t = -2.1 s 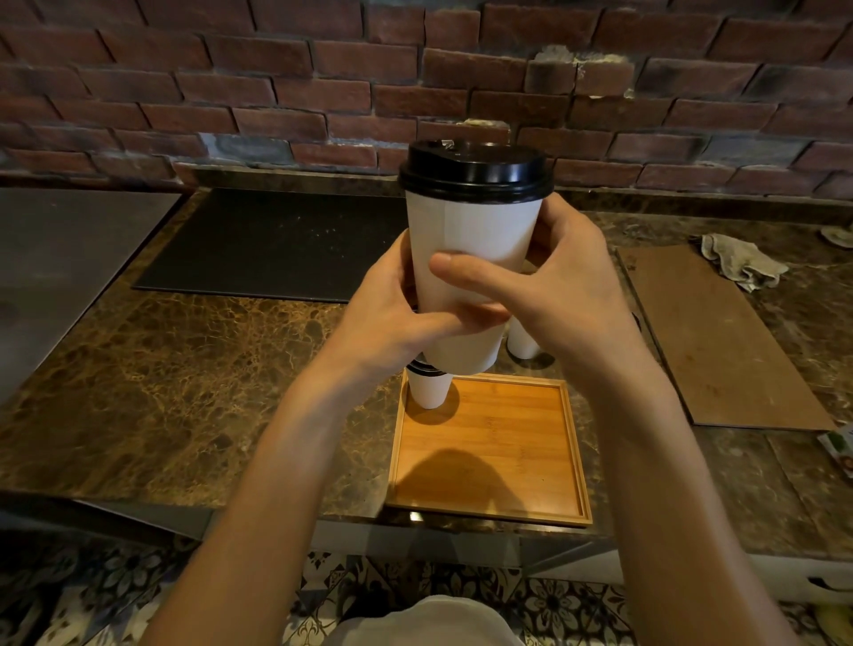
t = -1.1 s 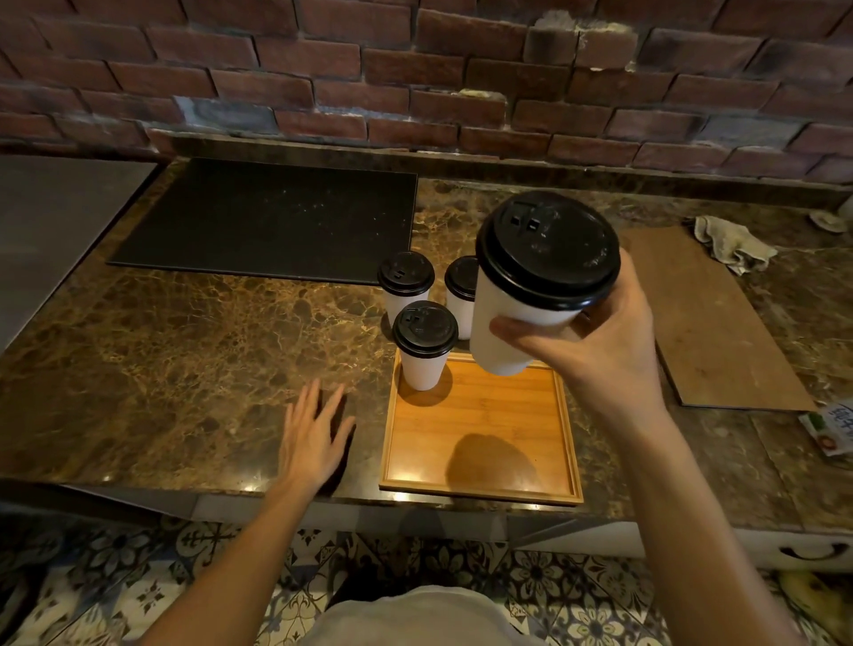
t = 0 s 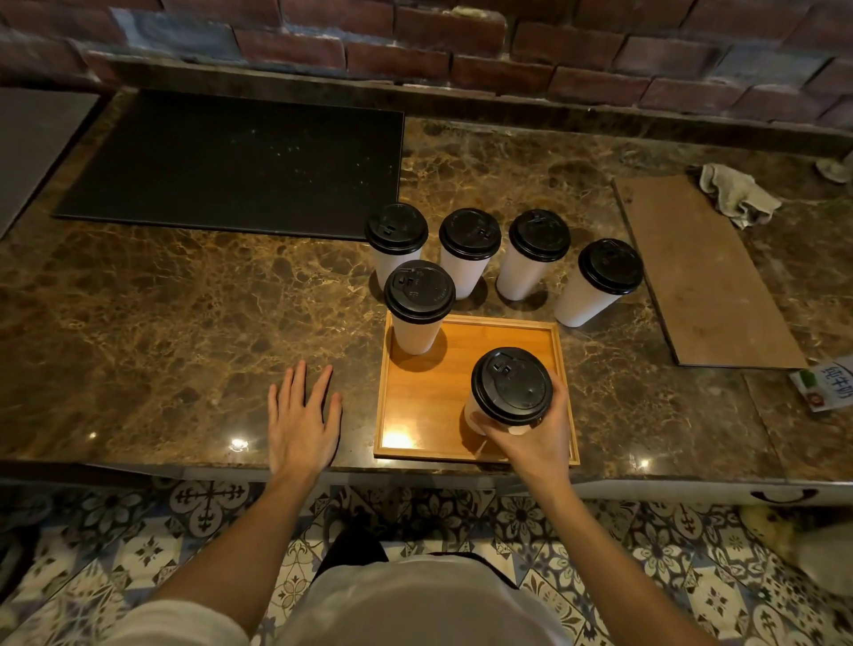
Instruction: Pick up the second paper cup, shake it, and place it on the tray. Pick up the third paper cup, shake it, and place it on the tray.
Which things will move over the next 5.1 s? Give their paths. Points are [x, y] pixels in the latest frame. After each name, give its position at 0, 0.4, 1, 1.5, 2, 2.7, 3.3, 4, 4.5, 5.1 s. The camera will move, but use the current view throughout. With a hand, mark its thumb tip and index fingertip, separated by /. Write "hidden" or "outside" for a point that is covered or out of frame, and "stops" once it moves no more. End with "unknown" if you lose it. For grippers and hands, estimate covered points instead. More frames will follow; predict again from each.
white paper cup with black lid: [507, 393] [477, 394] [408, 397] stops
white paper cup with black lid: [396, 242] [396, 242] [396, 242] [396, 242] [396, 242] [390, 213] [504, 51] [616, 319] [596, 335] [535, 330]
left hand: [332, 392]/[323, 364] [333, 392]/[323, 366] [333, 390]/[322, 363] [334, 388]/[322, 363] [330, 387]/[321, 363] [331, 389]/[320, 365] [335, 391]/[323, 369] [335, 388]/[326, 367] [544, 425]/[507, 286] [565, 436]/[507, 328]
right hand: [468, 422]/[528, 367] [436, 427]/[493, 367] [374, 438]/[429, 360] [463, 253]/[512, 181] [363, 261]/[402, 194] [375, 231]/[394, 161] [460, 61]/outside [587, 362]/[708, 216] [571, 379]/[681, 222] [520, 388]/[626, 217]

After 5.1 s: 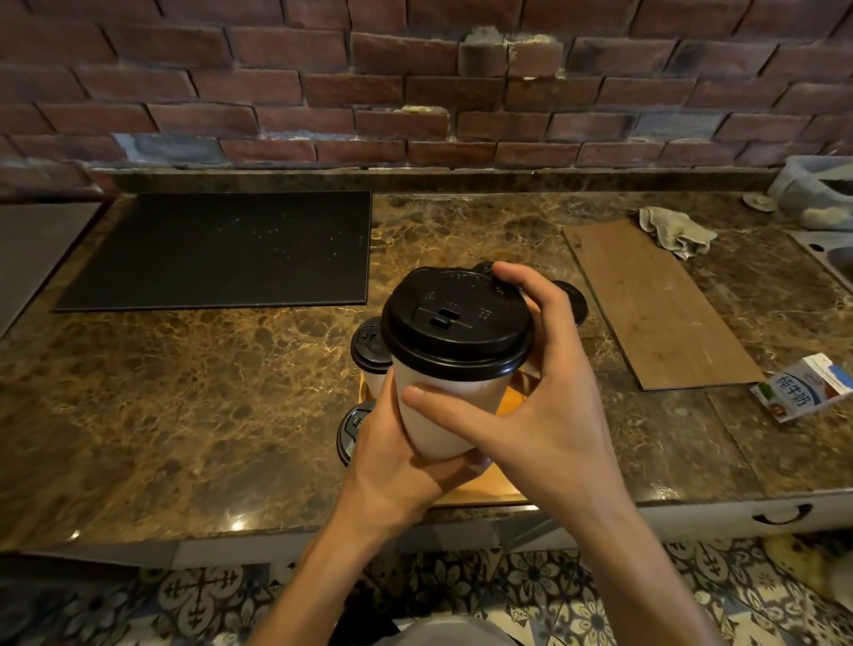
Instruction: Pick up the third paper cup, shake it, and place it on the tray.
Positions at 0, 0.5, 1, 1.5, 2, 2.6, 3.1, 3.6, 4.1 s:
white paper cup with black lid: [454, 362] [453, 352] [449, 327] [449, 346] [421, 280] [418, 255] [428, 292] [434, 319] [415, 295]
left hand: [492, 454]/[442, 364] [500, 446]/[447, 347] [505, 419]/[451, 320] [478, 441]/[479, 347] [472, 365]/[426, 270] [487, 336]/[413, 242] [478, 374]/[433, 275] [459, 420]/[460, 307] [466, 376]/[426, 291]
right hand: [410, 404]/[490, 264] [491, 367]/[527, 201] [499, 239]/[492, 145] [383, 252]/[336, 240] [321, 163]/[327, 150] [335, 144]/[331, 135] [368, 195]/[330, 170] [404, 272]/[347, 215] [344, 226]/[322, 208]

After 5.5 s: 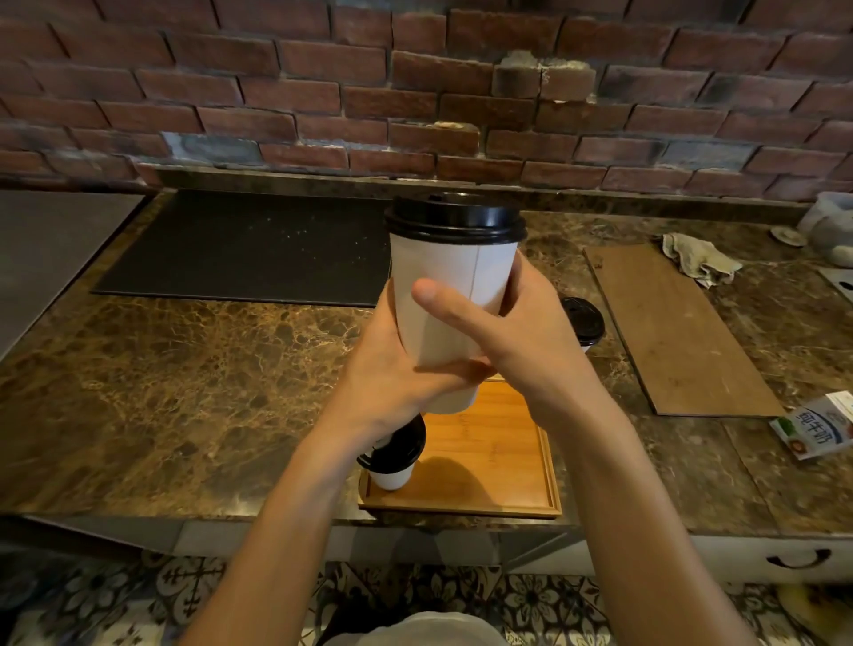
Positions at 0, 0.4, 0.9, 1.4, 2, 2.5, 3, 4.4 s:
white paper cup with black lid: [452, 301] [445, 305] [449, 298] [446, 302] [439, 274] [444, 266] [450, 268] [469, 246]
left hand: [488, 372]/[442, 276] [484, 372]/[445, 283] [464, 375]/[454, 284] [461, 375]/[453, 285] [473, 342]/[430, 257] [470, 334]/[435, 251] [467, 343]/[455, 255] [492, 327]/[464, 243]
right hand: [418, 294]/[448, 238] [411, 292]/[445, 230] [427, 294]/[435, 233] [434, 293]/[432, 240] [395, 281]/[451, 213] [404, 266]/[453, 201] [433, 278]/[440, 216] [441, 257]/[467, 193]

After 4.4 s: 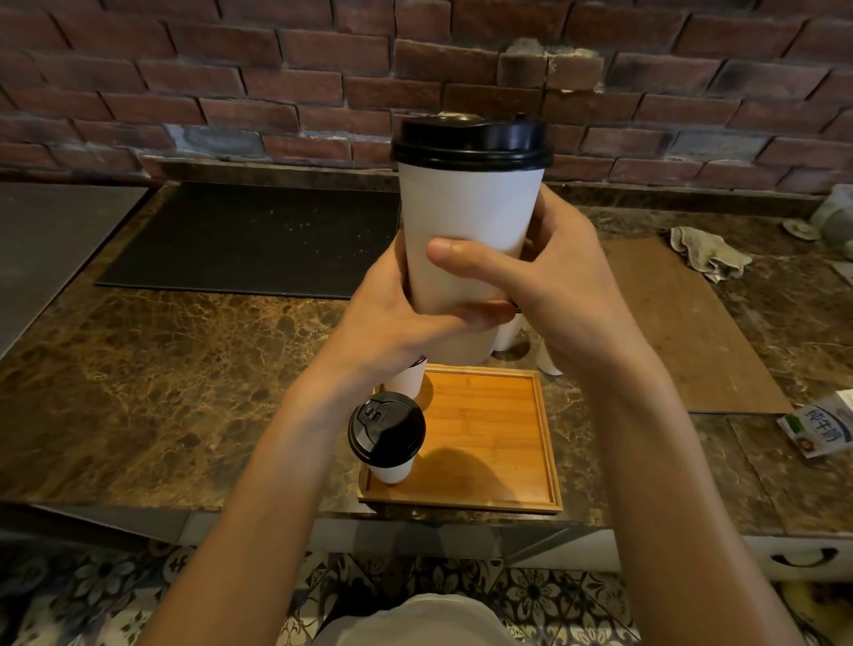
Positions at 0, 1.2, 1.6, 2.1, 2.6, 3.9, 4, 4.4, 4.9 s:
white paper cup with black lid: [467, 237] [457, 238] [467, 230] [469, 254] [462, 238] [461, 247] [458, 245] [447, 233] [455, 225]
left hand: [490, 321]/[463, 234] [489, 306]/[441, 222] [490, 301]/[450, 219] [484, 330]/[467, 243] [486, 310]/[450, 227] [485, 338]/[465, 240] [483, 332]/[460, 239] [477, 313]/[444, 230] [464, 307]/[443, 224]
right hand: [437, 248]/[465, 182] [412, 244]/[470, 182] [435, 228]/[473, 171] [457, 259]/[459, 203] [421, 238]/[469, 180] [431, 260]/[454, 186] [423, 256]/[453, 182] [396, 248]/[470, 166] [397, 244]/[489, 159]

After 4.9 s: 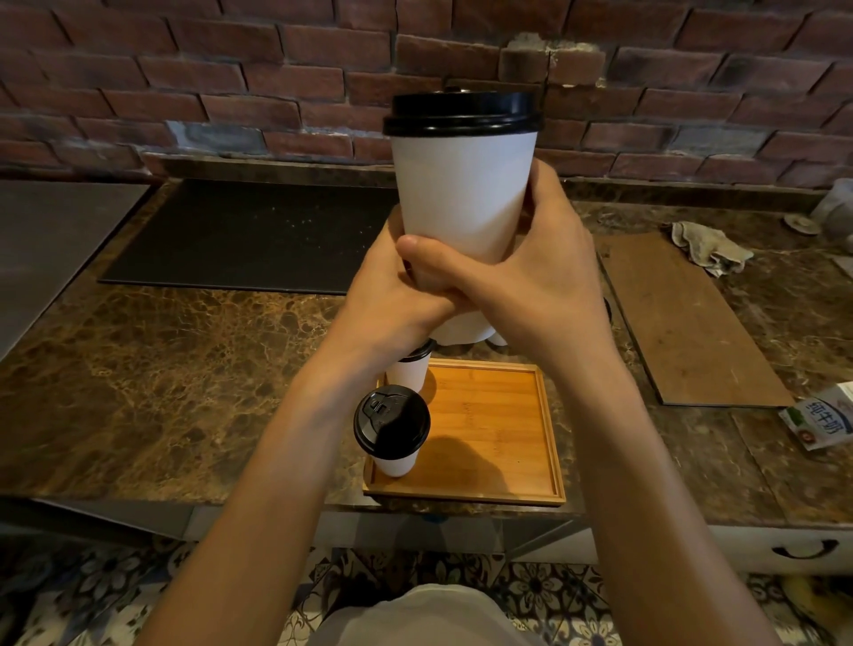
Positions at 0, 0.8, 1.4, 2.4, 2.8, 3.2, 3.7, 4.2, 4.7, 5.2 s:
white paper cup with black lid: [461, 216] [480, 214] [476, 199] [475, 209] [474, 216] [477, 210] [479, 208] [487, 218] [476, 224] [476, 222]
left hand: [470, 298]/[449, 215] [497, 312]/[474, 219] [503, 283]/[463, 196] [500, 301]/[476, 212] [500, 304]/[472, 219] [504, 289]/[458, 196] [501, 285]/[460, 198] [508, 304]/[486, 212] [498, 309]/[477, 210] [504, 306]/[475, 204]
right hand: [406, 233]/[495, 150] [449, 260]/[485, 161] [432, 219]/[497, 147] [458, 234]/[486, 154] [455, 238]/[479, 159] [439, 219]/[494, 148] [436, 210]/[498, 145] [467, 232]/[484, 162] [448, 238]/[478, 162] [428, 231]/[490, 160]

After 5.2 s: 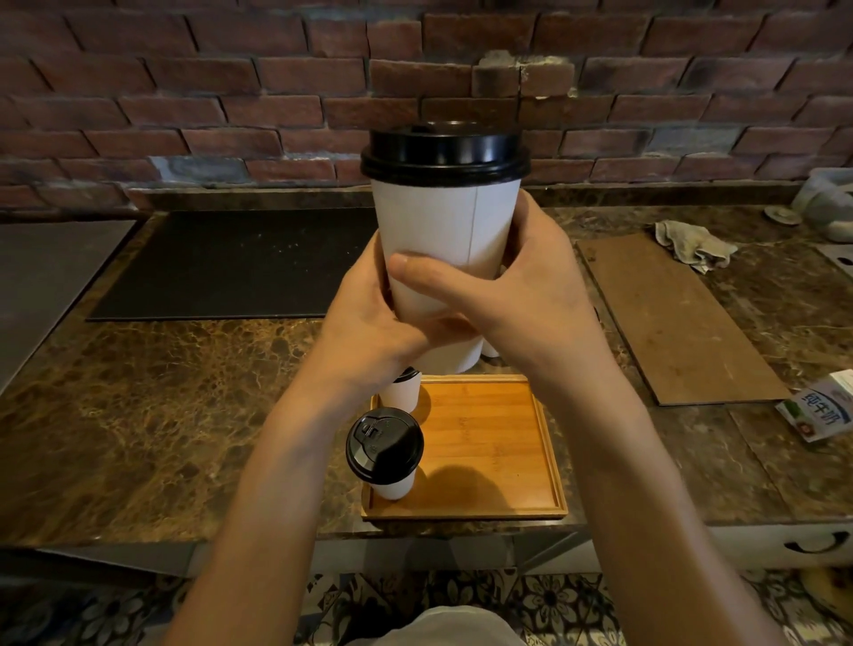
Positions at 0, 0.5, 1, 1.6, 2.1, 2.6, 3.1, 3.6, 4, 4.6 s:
white paper cup with black lid: [444, 246] [450, 244] [446, 256] [431, 237] [438, 236] [443, 238] [437, 228] [443, 229] [458, 219] [458, 226]
left hand: [478, 328]/[445, 227] [468, 326]/[451, 237] [462, 332]/[455, 243] [458, 304]/[421, 221] [464, 307]/[433, 222] [469, 327]/[454, 230] [464, 310]/[438, 223] [480, 307]/[441, 215] [464, 309]/[453, 224] [472, 307]/[448, 223]
right hand: [394, 261]/[454, 185] [417, 257]/[447, 179] [421, 280]/[435, 197] [398, 256]/[473, 164] [403, 247]/[473, 163] [429, 260]/[444, 183] [414, 246]/[445, 170] [391, 250]/[460, 167] [421, 247]/[452, 166] [415, 246]/[456, 171]

